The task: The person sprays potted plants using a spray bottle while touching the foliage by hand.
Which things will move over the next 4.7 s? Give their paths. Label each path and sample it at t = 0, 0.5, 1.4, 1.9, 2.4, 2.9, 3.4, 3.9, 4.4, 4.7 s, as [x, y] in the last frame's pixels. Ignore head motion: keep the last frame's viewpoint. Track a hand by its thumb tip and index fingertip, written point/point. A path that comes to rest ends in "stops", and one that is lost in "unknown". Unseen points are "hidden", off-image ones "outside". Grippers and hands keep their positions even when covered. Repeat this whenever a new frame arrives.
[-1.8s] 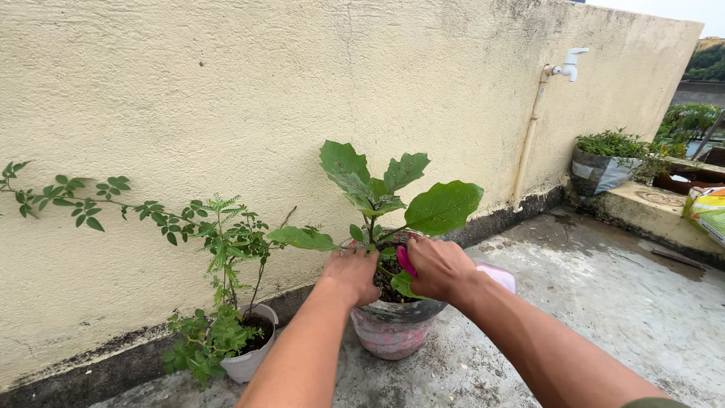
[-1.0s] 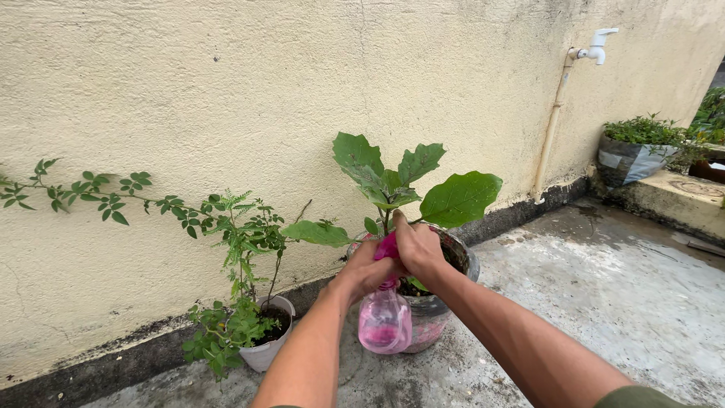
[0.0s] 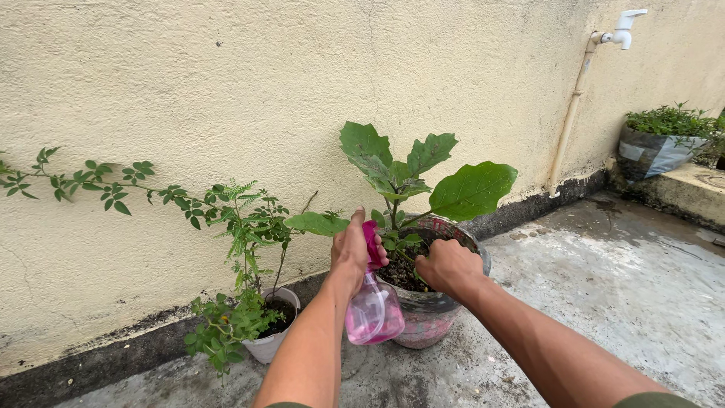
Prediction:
pink spray bottle: [373, 297] [371, 296] [372, 299] [375, 301] [363, 308] [288, 313] [296, 310] [301, 303] [272, 321] [284, 314]
left hand: [358, 208]/[376, 236] [342, 207]/[367, 235] [364, 211]/[382, 229] [378, 213]/[399, 241] [371, 219]/[383, 236] [279, 220]/[297, 248] [279, 213]/[302, 242] [302, 190]/[302, 236] [286, 217]/[278, 256] [297, 209]/[290, 247]
right hand: [420, 260]/[440, 269] [423, 258]/[441, 273] [437, 255]/[448, 267] [432, 285]/[435, 261] [434, 279]/[430, 250] [402, 277]/[398, 252] [397, 286]/[398, 265] [410, 287]/[414, 265] [415, 292]/[419, 268] [415, 293]/[419, 267]

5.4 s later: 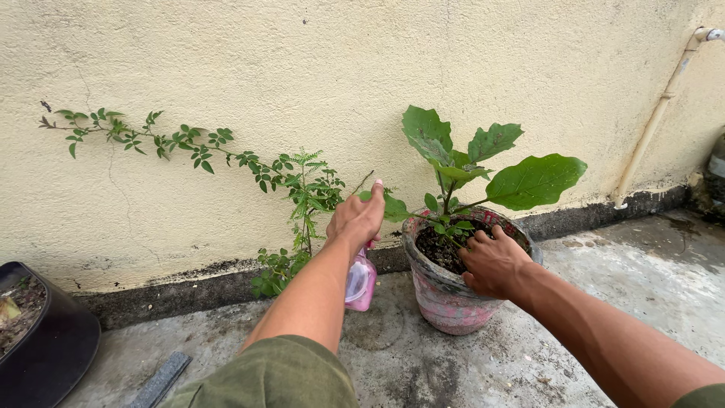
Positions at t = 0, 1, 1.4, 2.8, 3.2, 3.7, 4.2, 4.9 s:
pink spray bottle: [360, 275] [391, 275] [407, 268] [424, 281] [430, 279] [466, 279] [477, 285] [405, 293]
left hand: [375, 181]/[373, 219] [407, 181]/[417, 220] [401, 168]/[420, 206] [409, 186]/[426, 223] [422, 188]/[439, 224] [460, 202]/[476, 216] [477, 204]/[495, 232] [439, 224]/[434, 236]
right hand: [464, 277]/[471, 256] [487, 288]/[485, 257] [485, 289]/[486, 260] [478, 291]/[480, 265] [480, 289]/[481, 263] [481, 290]/[486, 269] [492, 290]/[477, 265] [426, 282]/[429, 263]

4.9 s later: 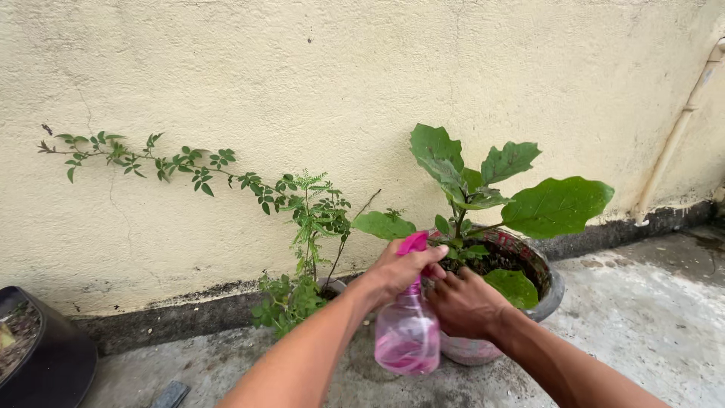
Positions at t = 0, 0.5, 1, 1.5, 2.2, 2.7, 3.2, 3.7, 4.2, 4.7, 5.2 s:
pink spray bottle: [408, 320] [313, 285] [260, 260] [211, 317] [226, 336] [215, 341] [208, 352] [209, 360] [202, 374] outside outside
left hand: [444, 247]/[438, 259] [328, 211]/[328, 223] [205, 189]/[220, 205] [211, 221]/[223, 247] [250, 242]/[256, 274] [239, 252]/[246, 282] [253, 265]/[256, 297] [254, 276]/[257, 313] [249, 282]/[256, 321] [239, 298]/[243, 357] [226, 301]/[211, 354]
right hand: [430, 306]/[434, 286] [353, 324]/[367, 310] [360, 287]/[372, 265] [353, 291]/[364, 276] [348, 316]/[345, 281] [328, 319]/[329, 295] [326, 319]/[334, 307] [332, 318]/[338, 315] [351, 321]/[361, 317] [381, 324]/[386, 318] [374, 322]/[380, 316]

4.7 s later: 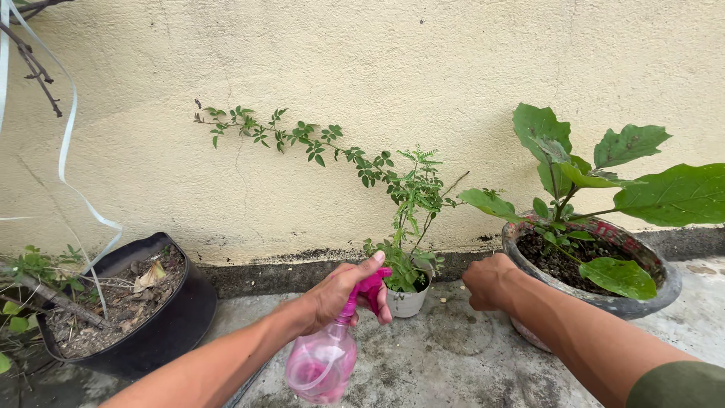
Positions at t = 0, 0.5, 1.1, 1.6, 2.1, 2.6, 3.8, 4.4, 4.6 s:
pink spray bottle: [328, 346] [299, 350] [285, 328] [308, 326] [314, 314] [319, 354] [368, 358] [405, 353] [427, 351]
left hand: [378, 252]/[378, 304] [364, 254]/[349, 298] [356, 254]/[334, 287] [361, 245]/[350, 280] [357, 239]/[343, 270] [381, 318]/[363, 320] [403, 309]/[388, 306] [428, 277]/[415, 293] [447, 286]/[397, 294]
right hand: [487, 300]/[490, 296] [482, 296]/[487, 292] [503, 300]/[512, 299] [487, 305]/[499, 303] [480, 312]/[491, 308] [471, 312]/[477, 306] [471, 321]/[478, 318] [414, 337]/[403, 324] [411, 331]/[403, 304]

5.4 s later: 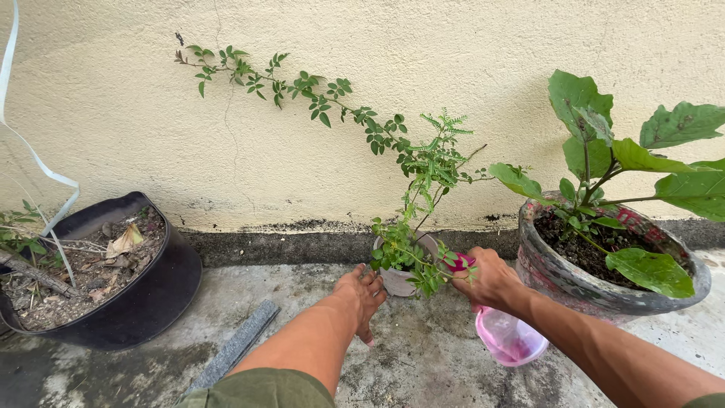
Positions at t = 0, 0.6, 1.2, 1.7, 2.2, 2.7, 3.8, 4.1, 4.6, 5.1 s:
pink spray bottle: [502, 322] [490, 311] [478, 272] [488, 275] [499, 293] [497, 298] [484, 274] [490, 304] [490, 326] [481, 326]
left hand: [372, 345]/[385, 290] [361, 329]/[386, 288] [355, 324]/[379, 290] [358, 326]/[354, 309] [357, 323]/[352, 307] [357, 324]/[351, 308] [355, 322]/[349, 308] [356, 321]/[348, 306] [367, 314]/[388, 279] [362, 313]/[384, 285]
right hand: [458, 276]/[468, 277] [460, 256]/[470, 255] [463, 225]/[460, 204] [474, 187]/[471, 215] [483, 209]/[476, 235] [474, 213]/[469, 237] [485, 178]/[475, 211] [463, 221]/[464, 251] [456, 242]/[462, 259] [446, 258]/[453, 284]

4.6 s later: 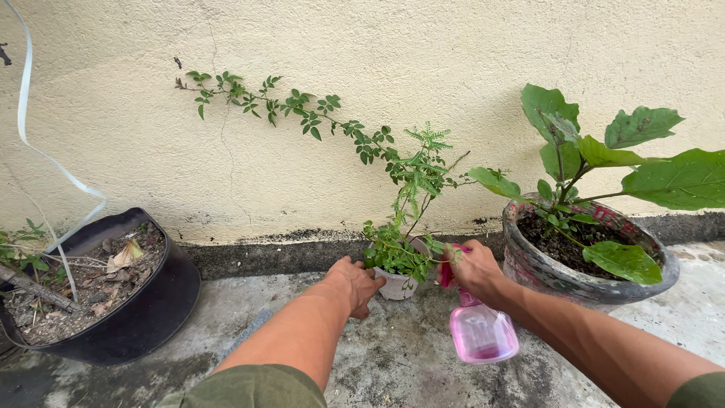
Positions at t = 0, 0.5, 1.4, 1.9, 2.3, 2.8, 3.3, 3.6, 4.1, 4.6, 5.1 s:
pink spray bottle: [478, 317] [471, 319] [453, 306] [454, 297] [466, 279] [473, 270] [467, 260] [476, 280] [483, 298] [476, 304] [457, 299]
left hand: [364, 313]/[382, 279] [359, 313]/[379, 285] [358, 321]/[374, 294] [359, 313]/[372, 284] [350, 297]/[352, 279] [350, 297]/[348, 281] [348, 298]/[343, 283] [348, 298]/[344, 282] [349, 297]/[346, 282] [354, 304]/[351, 290] [343, 305]/[341, 292]
right hand: [443, 240]/[451, 257] [435, 256]/[444, 281] [441, 250]/[439, 259] [438, 237]/[445, 250] [459, 212]/[455, 235] [466, 192]/[461, 219] [470, 180]/[460, 207] [457, 202]/[452, 229] [447, 228]/[460, 241] [440, 238]/[449, 261] [430, 241]/[444, 253]

